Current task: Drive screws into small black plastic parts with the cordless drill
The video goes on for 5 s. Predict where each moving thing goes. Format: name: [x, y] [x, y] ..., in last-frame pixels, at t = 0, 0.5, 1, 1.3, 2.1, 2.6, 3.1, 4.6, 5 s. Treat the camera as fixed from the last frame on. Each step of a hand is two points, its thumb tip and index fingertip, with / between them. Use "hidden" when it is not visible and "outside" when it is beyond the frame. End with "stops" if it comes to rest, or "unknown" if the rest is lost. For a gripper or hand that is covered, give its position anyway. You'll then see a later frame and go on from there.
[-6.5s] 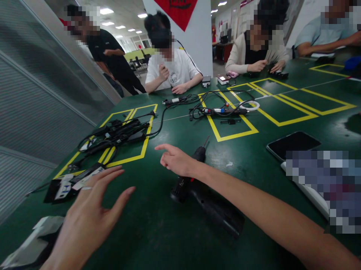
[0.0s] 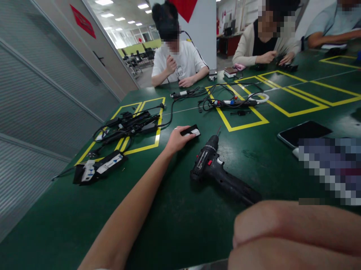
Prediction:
black and red cordless drill: [215, 170] [215, 170] [239, 141] [240, 145] [235, 146] [229, 146] [225, 141] stops
small black plastic part with white label: [191, 133] [199, 125] [199, 126] [200, 125] [198, 124] [197, 123] stops
left hand: [194, 135]/[191, 128] [201, 128]/[199, 119] [201, 129]/[201, 124] [201, 128]/[201, 124] [199, 128]/[200, 124] [200, 128]/[199, 124] [197, 127]/[196, 122] stops

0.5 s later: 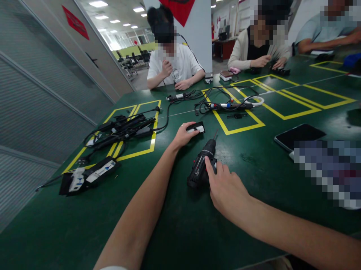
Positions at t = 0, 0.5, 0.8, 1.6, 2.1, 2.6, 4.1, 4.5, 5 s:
black and red cordless drill: [205, 165] [237, 147] [238, 151] [234, 153] [228, 153] [222, 147] stops
right hand: [215, 187]/[206, 159] [227, 153]/[223, 137] [225, 156]/[222, 154] [222, 162]/[219, 158] [216, 160]/[216, 162] [211, 157]/[211, 156] [211, 156]/[208, 146] [211, 156]/[210, 152] [211, 155]/[209, 146]

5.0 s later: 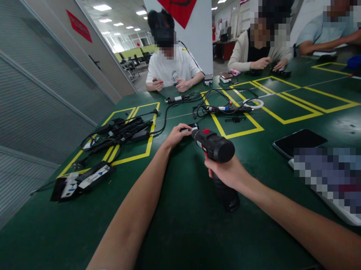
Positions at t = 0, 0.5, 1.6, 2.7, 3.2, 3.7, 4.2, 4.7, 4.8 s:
right hand: [205, 163]/[204, 152] [204, 164]/[203, 151] [205, 163]/[207, 162] stops

